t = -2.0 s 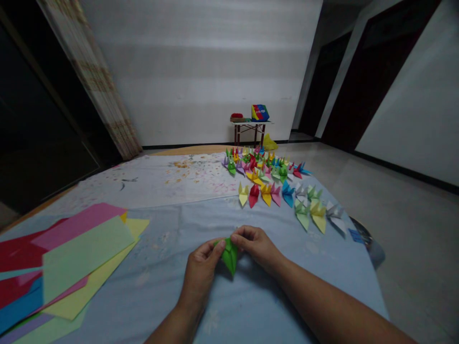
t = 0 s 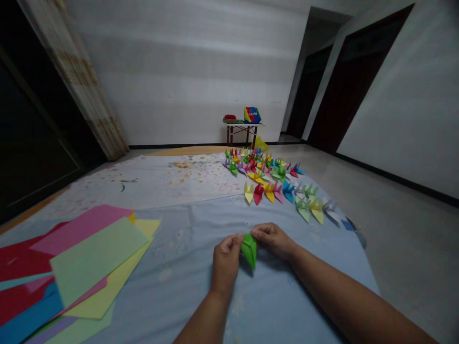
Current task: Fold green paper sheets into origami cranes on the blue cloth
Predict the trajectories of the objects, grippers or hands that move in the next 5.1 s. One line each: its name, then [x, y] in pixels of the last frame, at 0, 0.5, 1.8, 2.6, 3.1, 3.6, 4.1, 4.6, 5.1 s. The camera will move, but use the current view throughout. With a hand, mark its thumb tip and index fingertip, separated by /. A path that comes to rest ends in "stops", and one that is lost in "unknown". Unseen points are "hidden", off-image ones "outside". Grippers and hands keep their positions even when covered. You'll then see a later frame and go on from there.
green folded origami paper: [249, 250] [248, 247] [249, 245] [245, 240] [243, 240] [243, 240] [248, 241] [249, 247] [253, 249]
left hand: [244, 235]/[250, 238] [244, 233]/[249, 231] [242, 238]/[244, 227] [239, 238]/[236, 222] [240, 234]/[232, 221] [239, 235]/[232, 220] [242, 241]/[235, 220] [252, 236]/[247, 235] [252, 241]/[249, 240]
right hand: [254, 233]/[254, 245] [253, 241]/[247, 232] [256, 229]/[254, 236] [260, 238]/[250, 233] [255, 245]/[249, 237] [254, 242]/[253, 241] [259, 229]/[259, 232] [256, 235]/[254, 230] [255, 236]/[252, 236]

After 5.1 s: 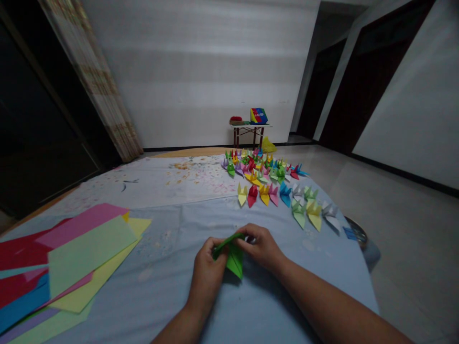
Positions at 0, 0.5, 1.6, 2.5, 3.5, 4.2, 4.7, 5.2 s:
green folded origami paper: [232, 255] [229, 255] [226, 254] [231, 261] [232, 273] stops
left hand: [231, 247]/[229, 245] [232, 243]/[230, 242] [228, 240]/[226, 243] [238, 247]/[233, 247] [242, 267]/[237, 249] [238, 264]/[234, 242] [235, 266]/[237, 238] [243, 262]/[238, 241]
right hand: [237, 241]/[235, 241] [239, 245]/[233, 243] [235, 239]/[231, 239] [235, 242]/[235, 242] [238, 248]/[239, 251] [236, 242]/[237, 242] [241, 241]/[236, 244] [240, 232]/[232, 230]

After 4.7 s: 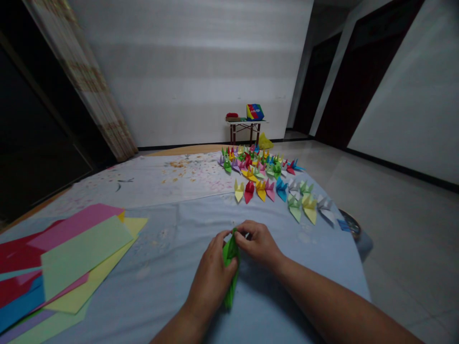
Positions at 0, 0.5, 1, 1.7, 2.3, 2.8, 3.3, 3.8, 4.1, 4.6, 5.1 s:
green folded origami paper: [231, 268] [231, 266] [232, 268] [233, 269] [233, 270] [233, 267] [237, 262] stops
left hand: [232, 261]/[234, 233] [239, 257]/[234, 237] [242, 261]/[236, 239] [243, 261]/[237, 239] [243, 262]/[237, 240] [239, 261]/[230, 234] [232, 268]/[247, 260] [230, 271]/[247, 265] [235, 273]/[249, 266] [236, 275]/[249, 267] [230, 261]/[243, 251]
right hand: [238, 237]/[232, 239] [236, 228]/[228, 226] [236, 235]/[232, 237] [235, 232]/[235, 237] [236, 231]/[236, 236] [232, 231]/[235, 236] [235, 233]/[234, 235] [239, 229]/[240, 233] [240, 250]/[242, 247] [244, 257]/[243, 247] [244, 257]/[242, 248]

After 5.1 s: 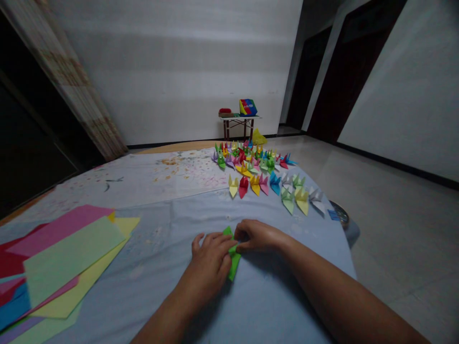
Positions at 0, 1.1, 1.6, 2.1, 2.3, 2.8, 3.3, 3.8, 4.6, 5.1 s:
green folded origami paper: [231, 252] [230, 249] [232, 246] [233, 246] [231, 247] [230, 247] [228, 250] [231, 244] [231, 242] [231, 247]
left hand: [225, 255]/[238, 244] [223, 237]/[223, 233] [226, 234]/[227, 230] [229, 234]/[233, 245] [230, 238]/[227, 246] [229, 239]/[224, 247] [231, 242]/[222, 247] [228, 236]/[230, 241] [224, 235]/[227, 238] [229, 240]/[227, 241]
right hand: [239, 251]/[237, 241] [226, 236]/[230, 231] [226, 230]/[232, 230] [229, 229]/[232, 227] [227, 230]/[231, 229] [225, 230]/[231, 230] [224, 237]/[227, 234] [228, 229]/[229, 228] [229, 226]/[229, 225] [225, 233]/[229, 232]

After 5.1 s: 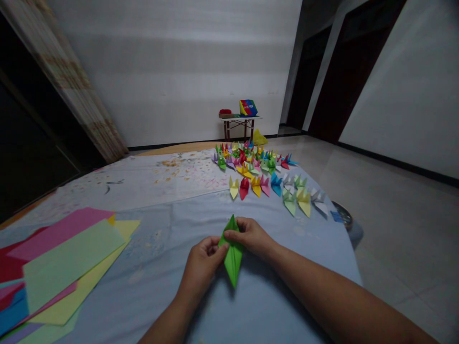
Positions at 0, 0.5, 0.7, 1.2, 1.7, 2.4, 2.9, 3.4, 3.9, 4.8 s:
left hand: [230, 244]/[228, 244] [229, 257]/[233, 252] [231, 259]/[235, 254] [233, 262]/[236, 255] [232, 266]/[243, 250] [234, 268]/[243, 254] stops
right hand: [226, 236]/[230, 235] [228, 242]/[228, 222] [231, 235]/[233, 218] [238, 249]/[241, 244] [240, 239]/[241, 235] [237, 239]/[239, 235] [235, 231]/[238, 231] [235, 228]/[238, 230] [230, 229]/[237, 224] [232, 221]/[238, 222]

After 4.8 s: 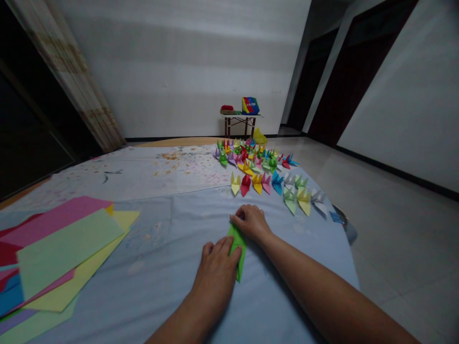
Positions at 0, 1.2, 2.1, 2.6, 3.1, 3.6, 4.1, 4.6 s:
left hand: [235, 260]/[244, 252] [234, 259]/[243, 249] [233, 261]/[245, 247] [232, 268]/[244, 249] [216, 267]/[227, 244] [213, 289]/[235, 255] [217, 288]/[235, 255] [217, 288]/[236, 256]
right hand: [234, 216]/[239, 218] [235, 223]/[238, 221] [238, 213]/[240, 217] [234, 226]/[237, 222] [234, 226]/[237, 222] [235, 225]/[237, 223] [240, 241]/[239, 235] [238, 241]/[237, 236]

